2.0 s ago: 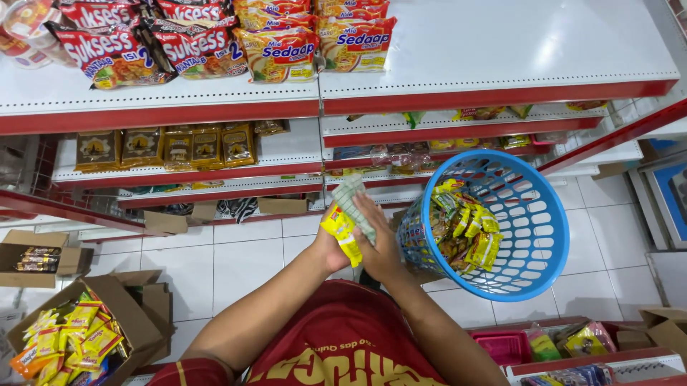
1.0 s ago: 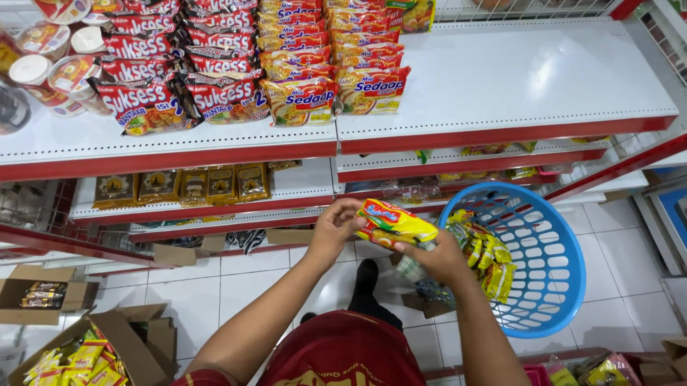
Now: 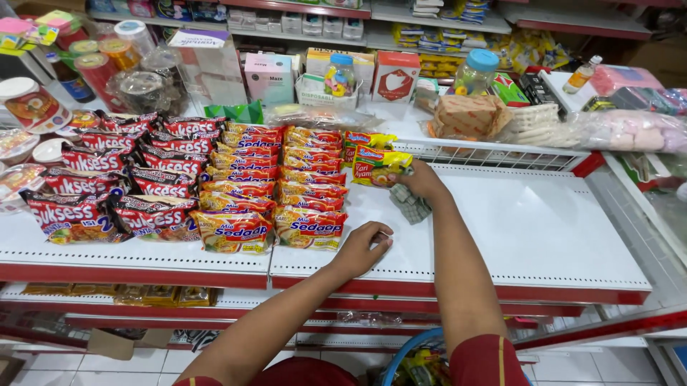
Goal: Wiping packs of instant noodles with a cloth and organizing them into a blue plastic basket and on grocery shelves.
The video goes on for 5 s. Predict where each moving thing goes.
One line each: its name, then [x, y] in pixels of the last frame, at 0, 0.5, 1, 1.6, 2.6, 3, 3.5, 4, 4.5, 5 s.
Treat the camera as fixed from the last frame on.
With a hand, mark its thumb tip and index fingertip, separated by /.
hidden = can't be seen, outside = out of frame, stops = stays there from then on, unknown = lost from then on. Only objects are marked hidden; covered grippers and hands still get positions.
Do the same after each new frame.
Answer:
green checked cloth: [409, 203] [395, 192] [393, 193] [380, 204] outside outside outside outside outside outside
yellow Indomie noodle pack: [381, 167] [370, 162] [370, 160] [368, 161] [360, 198] stops
left hand: [391, 243]/[390, 233] [391, 244]/[390, 239] [391, 242]/[390, 239] [389, 241]/[388, 239] outside/[330, 378] outside outside outside outside outside
right hand: [390, 178]/[394, 163] [376, 170]/[385, 158] [377, 170]/[395, 162] [360, 189]/[365, 176] outside outside outside outside outside outside

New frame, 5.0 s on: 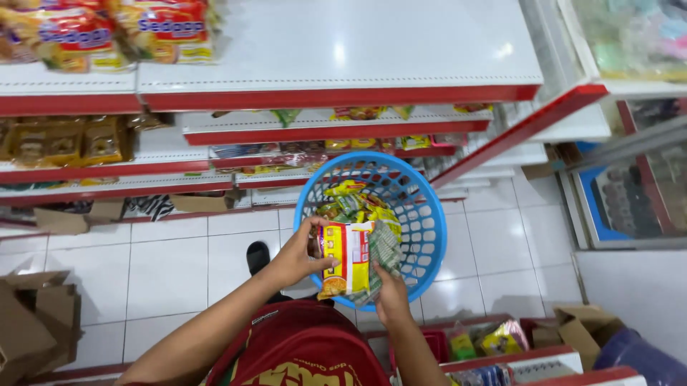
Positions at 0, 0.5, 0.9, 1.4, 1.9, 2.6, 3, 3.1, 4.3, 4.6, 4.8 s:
green checked cloth: [383, 255] [323, 225] [147, 281] [244, 232] [225, 191] [224, 273] [202, 287] [195, 284] [218, 96] [240, 101] [240, 102]
orange Mie Sedaap noodle pack: [345, 258] [263, 250] [217, 217] [169, 235] [225, 237] [208, 233] [182, 211] [183, 209] [187, 59] [194, 57] [194, 57]
left hand: [335, 263]/[328, 227] [215, 229]/[261, 233] [170, 215]/[215, 221] [127, 225]/[161, 225] [177, 247]/[196, 228] [173, 229]/[201, 222] [126, 221]/[148, 203] [123, 222]/[138, 198] [173, 74]/[161, 60] [184, 72]/[172, 57] [184, 69]/[170, 56]
right hand: [376, 262]/[372, 253] [316, 242]/[321, 229] [175, 299]/[136, 274] [256, 228]/[257, 209] [232, 210]/[227, 192] [216, 282]/[219, 274] [190, 274]/[206, 242] [181, 257]/[200, 241] [183, 64]/[210, 57] [212, 63]/[241, 63] [214, 65]/[241, 69]

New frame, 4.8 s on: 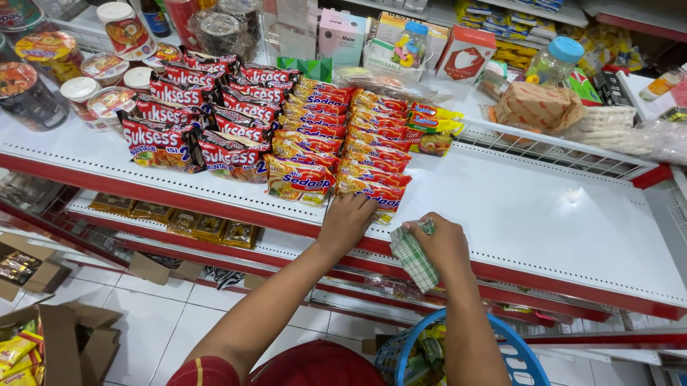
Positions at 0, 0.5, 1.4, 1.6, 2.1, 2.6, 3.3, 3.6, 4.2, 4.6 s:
green checked cloth: [413, 255] [414, 278] [296, 382] outside outside outside outside outside outside outside
left hand: [377, 217]/[374, 207] [375, 220]/[373, 206] [286, 375]/[300, 347] [263, 368]/[277, 365] outside outside [446, 341]/[431, 320] [428, 335]/[414, 337] outside/[457, 364] outside
right hand: [405, 224]/[419, 228] [405, 250]/[420, 246] outside/[313, 377] outside outside outside outside outside outside outside

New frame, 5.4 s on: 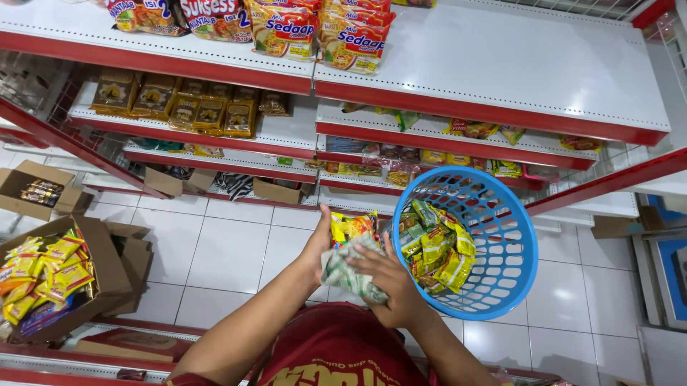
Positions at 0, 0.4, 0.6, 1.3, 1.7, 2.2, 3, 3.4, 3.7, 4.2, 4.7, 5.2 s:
green checked cloth: [353, 270] [458, 219] [406, 217] [383, 300] [363, 224] [473, 113] [448, 7] [459, 6] [482, 41] [401, 190] [343, 242] [469, 274]
yellow Indomie noodle pack: [353, 231] [369, 242] [377, 246] [335, 227] [391, 173] [455, 86] outside outside stops
left hand: [322, 209]/[352, 222] [363, 217]/[381, 224] [391, 227]/[409, 233] [328, 200]/[329, 193] [369, 175]/[377, 147] [420, 79]/[419, 73] [453, 60]/[449, 51] [452, 64]/[448, 60] [456, 66]/[453, 63] [393, 197]/[397, 181] [349, 237]/[360, 232] [473, 234]/[471, 221]
right hand: [361, 288]/[353, 270] [460, 240]/[460, 225] [405, 240]/[406, 211] [369, 270]/[368, 230] [365, 192]/[370, 178] [470, 78]/[479, 54] outside outside [497, 6]/outside [430, 175]/[424, 182] [350, 249]/[392, 233] [462, 275]/[468, 268]

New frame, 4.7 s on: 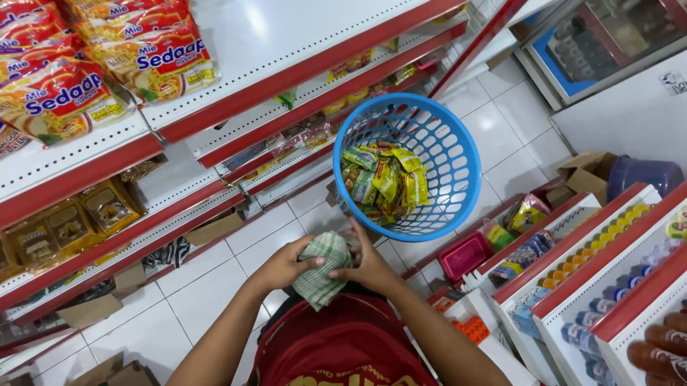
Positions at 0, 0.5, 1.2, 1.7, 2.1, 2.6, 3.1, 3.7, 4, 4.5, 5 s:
green checked cloth: [322, 269] [430, 198] [462, 180] [474, 144] [467, 141] [435, 220] [452, 139] [412, 214] [414, 204] [386, 207] [372, 168]
yellow Indomie noodle pack: hidden hidden hidden [438, 173] [412, 192] [380, 189] [387, 201] [361, 188] [334, 187] [331, 184] [295, 146]
left hand: [323, 262]/[327, 247] [411, 166]/[400, 155] [396, 175]/[384, 179] [436, 161]/[449, 161] [407, 159]/[437, 159] [365, 163]/[414, 157] [378, 184]/[400, 180] [356, 187]/[376, 181] [328, 182]/[334, 173] [321, 201]/[302, 182] [273, 169]/[267, 154]
right hand: [334, 273]/[352, 223] [427, 204]/[425, 193] [462, 180]/[454, 175] [474, 153]/[472, 132] [469, 157]/[470, 127] [448, 229]/[439, 224] [462, 144]/[453, 126] [434, 212]/[414, 216] [407, 219]/[403, 178] [371, 200]/[366, 166] [348, 145]/[339, 126]

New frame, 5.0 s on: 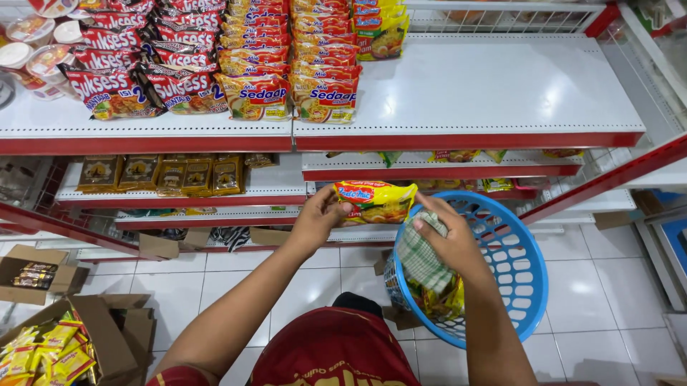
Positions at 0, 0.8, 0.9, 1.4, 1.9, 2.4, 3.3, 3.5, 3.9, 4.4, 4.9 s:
green checked cloth: [425, 252] [440, 104] [432, 96] [417, 90] [445, 109] [351, 243] [468, 320] [516, 329] [522, 328] [561, 297] [542, 260]
yellow Indomie noodle pack: [376, 202] [408, 67] [399, 64] [386, 56] stops
yellow Indomie noodle pack: hidden hidden hidden hidden hidden hidden hidden hidden hidden [485, 265] [507, 288]
left hand: [349, 205]/[352, 193] [415, 114]/[411, 101] [417, 95]/[411, 81] [399, 77]/[393, 63] [431, 89]/[411, 84] [347, 223]/[348, 215] [451, 285]/[456, 265] [483, 281]/[480, 271] [494, 276]/[485, 269] [479, 259]/[470, 255] [500, 278]/[505, 272]
right hand: [416, 222]/[418, 205] [425, 70]/[426, 63] [414, 64]/[416, 56] [398, 62]/[411, 47] [435, 75]/[450, 68] [374, 244]/[381, 233] [472, 336]/[484, 324] [524, 343]/[533, 330] [542, 340]/[539, 321] [572, 311]/[577, 295] [538, 276]/[545, 249]

